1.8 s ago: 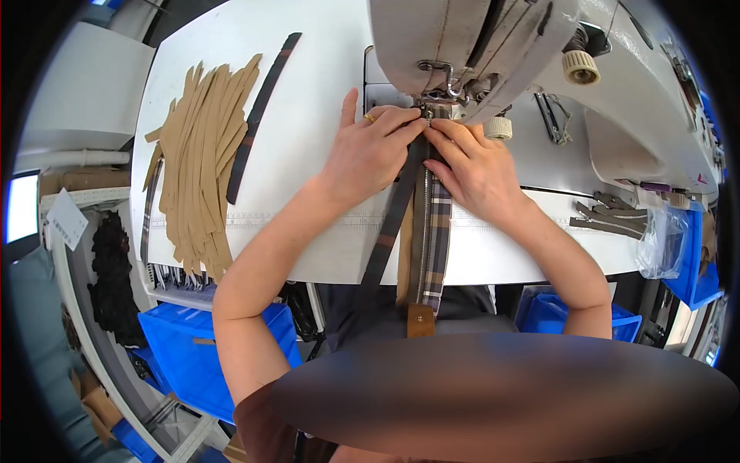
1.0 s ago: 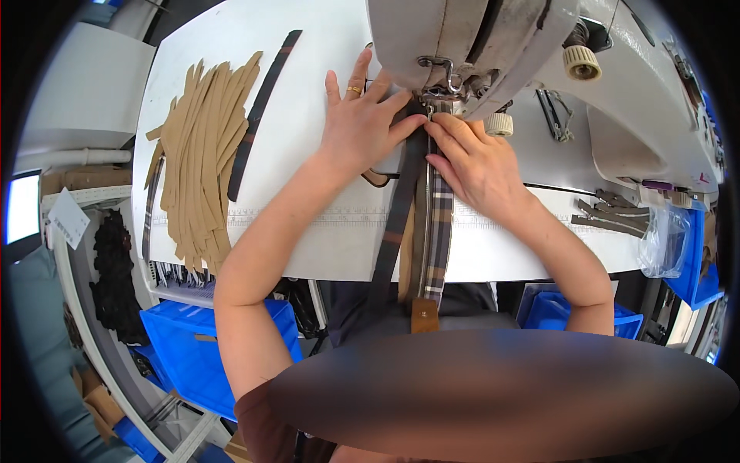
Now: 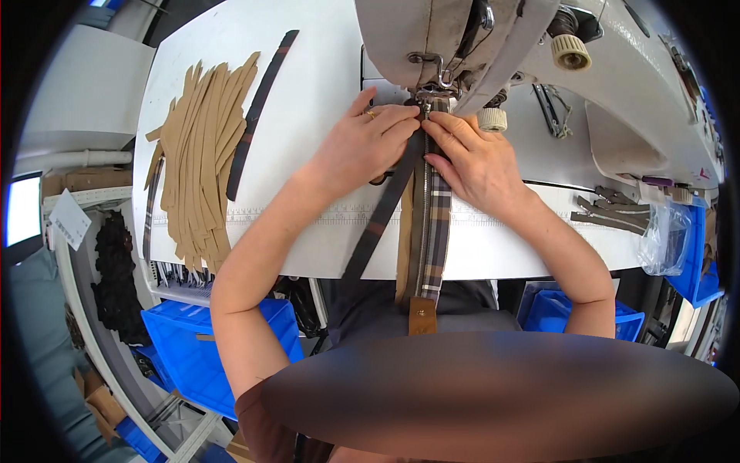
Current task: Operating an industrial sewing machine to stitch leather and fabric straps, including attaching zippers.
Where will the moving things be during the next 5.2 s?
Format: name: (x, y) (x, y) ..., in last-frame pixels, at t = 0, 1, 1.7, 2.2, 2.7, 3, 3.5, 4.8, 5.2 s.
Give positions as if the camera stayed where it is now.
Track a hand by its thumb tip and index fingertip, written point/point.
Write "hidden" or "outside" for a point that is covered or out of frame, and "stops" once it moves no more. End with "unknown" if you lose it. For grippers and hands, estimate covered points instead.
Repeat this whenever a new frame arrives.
zipper panel with plaid trim and tan backing: (429, 214) (432, 200) stops
dark plaid fabric strip: (387, 204) (405, 203) (401, 204) (405, 207) (406, 206) stops
left hand: (401, 141)/(412, 121) (388, 133)/(420, 121) (388, 134)/(419, 123) (392, 144)/(420, 128) (390, 143)/(422, 127) (391, 139)/(416, 122) stops
right hand: (435, 157)/(430, 121) (456, 180)/(455, 160) (455, 193)/(449, 172) (445, 140)/(436, 119) (444, 140)/(435, 118) (446, 137)/(434, 113) (447, 128)/(437, 108) (456, 127)/(429, 97) (457, 125)/(435, 102)

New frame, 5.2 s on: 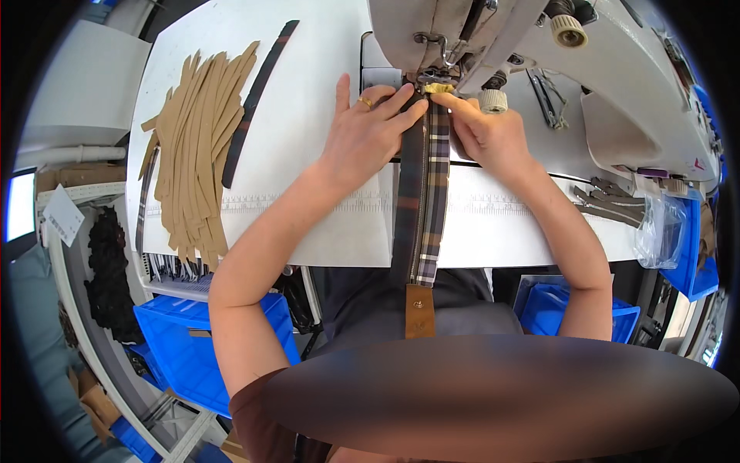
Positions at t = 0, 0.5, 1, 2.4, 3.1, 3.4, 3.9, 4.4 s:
dark plaid fabric strip: (408, 194) (389, 180) (390, 182) (412, 181) stops
left hand: (392, 127)/(419, 104) (390, 235)/(400, 218) (393, 236)/(410, 221) (405, 236)/(422, 224) (402, 252)/(424, 220) (406, 258)/(424, 220) (392, 252)/(425, 223) (389, 252)/(425, 222)
right hand: (455, 115)/(433, 91) (483, 235)/(472, 222) (437, 272)/(426, 259) (432, 277)/(427, 265) (447, 267)/(431, 258) (448, 266)/(425, 255) (436, 275)/(433, 266) (434, 276)/(427, 267)

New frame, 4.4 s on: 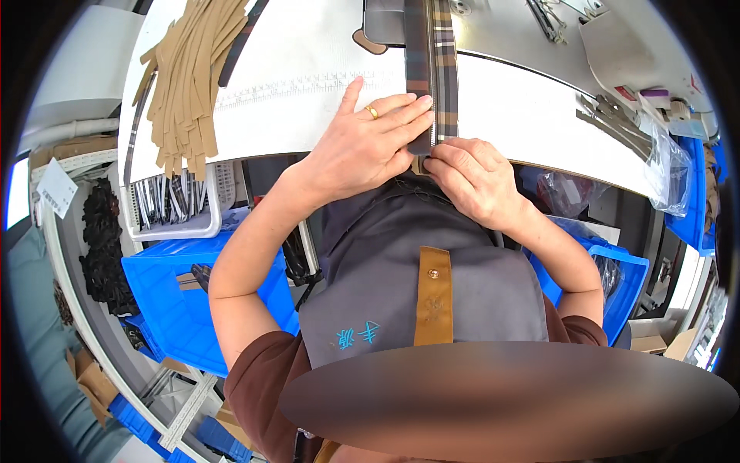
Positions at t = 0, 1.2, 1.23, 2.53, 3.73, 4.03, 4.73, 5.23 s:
zipper panel with plaid trim and tan backing: (442, 79) (438, 79) (438, 79) (440, 70) (439, 28) (437, 18) stops
dark plaid fabric strip: (417, 74) (414, 80) (414, 78) (416, 76) (415, 48) (414, 47) (414, 31) (415, 32)
left hand: (392, 150)/(430, 114) (396, 46)/(414, 25) (396, 44)/(413, 23) (412, 41)/(419, 22) (413, 45)/(417, 17) (416, 48)/(421, 19) (405, 34)/(417, 17) (397, 33)/(412, 20)
right hand: (442, 177)/(434, 162) (442, 188)/(434, 172) (441, 188)/(435, 172) (447, 184)/(440, 167) (445, 114)/(439, 97) (444, 99)/(440, 84) (441, 63)/(440, 51) (443, 65)/(432, 43)

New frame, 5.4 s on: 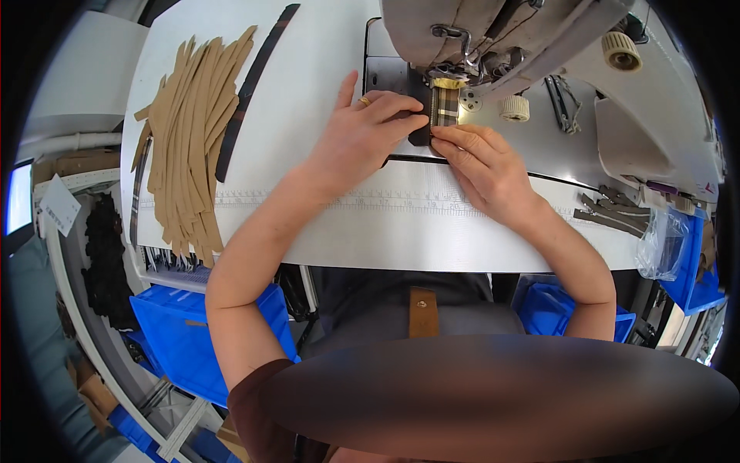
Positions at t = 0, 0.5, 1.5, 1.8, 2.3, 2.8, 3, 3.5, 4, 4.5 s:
zipper panel with plaid trim and tan backing: (443, 106) (444, 104) (444, 104) (444, 106) (444, 99) (438, 96) (436, 90) (409, 41) outside (255, 218)
dark plaid fabric strip: (420, 110) (419, 111) (421, 108) (418, 101) (419, 95) (418, 83) (420, 80) (394, 33) outside hidden
left hand: (394, 128)/(418, 118) (396, 134)/(420, 125) (400, 136)/(418, 128) (396, 139)/(413, 130) (401, 128)/(414, 115) (402, 121)/(417, 104) (403, 114)/(415, 95) (380, 71)/(387, 53) outside (233, 233)/(250, 240)
right hand: (453, 162)/(439, 139) (458, 152)/(449, 136) (455, 152)/(449, 141) (462, 160)/(439, 139) (460, 145)/(435, 126) (454, 129)/(433, 105) (452, 124)/(437, 95) (475, 148)/(464, 126) (471, 137)/(465, 123) (467, 76)/(459, 75)

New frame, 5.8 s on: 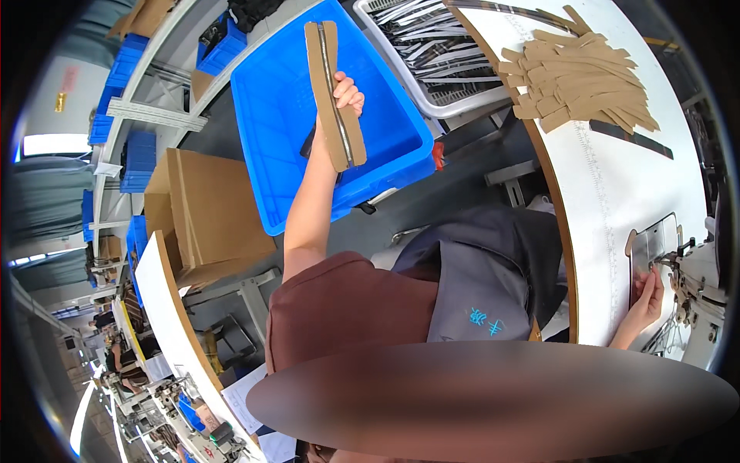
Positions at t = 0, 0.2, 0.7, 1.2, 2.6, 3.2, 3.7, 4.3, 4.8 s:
zipper panel with plaid trim and tan backing: (335, 96) (340, 97) (343, 124) stops
tan fabric strip: hidden hidden hidden hidden (607, 228) (629, 241) (616, 237) (616, 237) (590, 250)
olive metal zipper: hidden hidden hidden hidden (608, 417) (589, 416) (593, 422) (616, 371) (612, 322)
left hand: (324, 79)/(336, 76) (329, 76)/(342, 75) (318, 105)/(312, 102) (541, 72)/(549, 58) (606, 226)/(630, 226) (612, 229)/(634, 237) (587, 357)/(590, 361) (553, 357)/(542, 355) (584, 265)/(615, 265)
right hand: (652, 277)/(653, 266) (653, 277)/(654, 267) (648, 276)/(648, 266) (600, 228)/(605, 217) (585, 331)/(588, 315) (581, 416)/(588, 417) (577, 417)/(585, 418) (607, 360)/(625, 354) (595, 323)/(613, 310)

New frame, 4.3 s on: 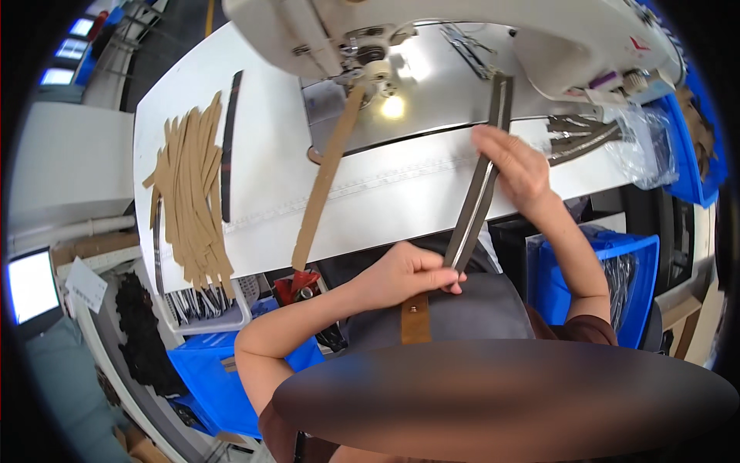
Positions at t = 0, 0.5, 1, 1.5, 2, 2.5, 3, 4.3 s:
tan fabric strip: (325, 176) (338, 214) (366, 183) (374, 179) (367, 179) (371, 182) (370, 180) (388, 191)
olive metal zipper: (483, 179) (414, 187) (411, 161) (416, 158) (414, 159) (396, 162) (379, 162) (392, 182)
left hand: (453, 272)/(454, 276) (366, 202)/(362, 158) (364, 158)/(361, 121) (370, 145)/(363, 113) (365, 143)/(357, 109) (364, 138)/(359, 111) (358, 138)/(356, 118) (372, 128)/(367, 107)
right hand: (490, 150)/(477, 130) (438, 178)/(417, 157) (429, 113)/(406, 97) (435, 105)/(417, 88) (432, 100)/(420, 91) (410, 118)/(394, 107) (389, 129)/(376, 117) (388, 121)/(374, 104)

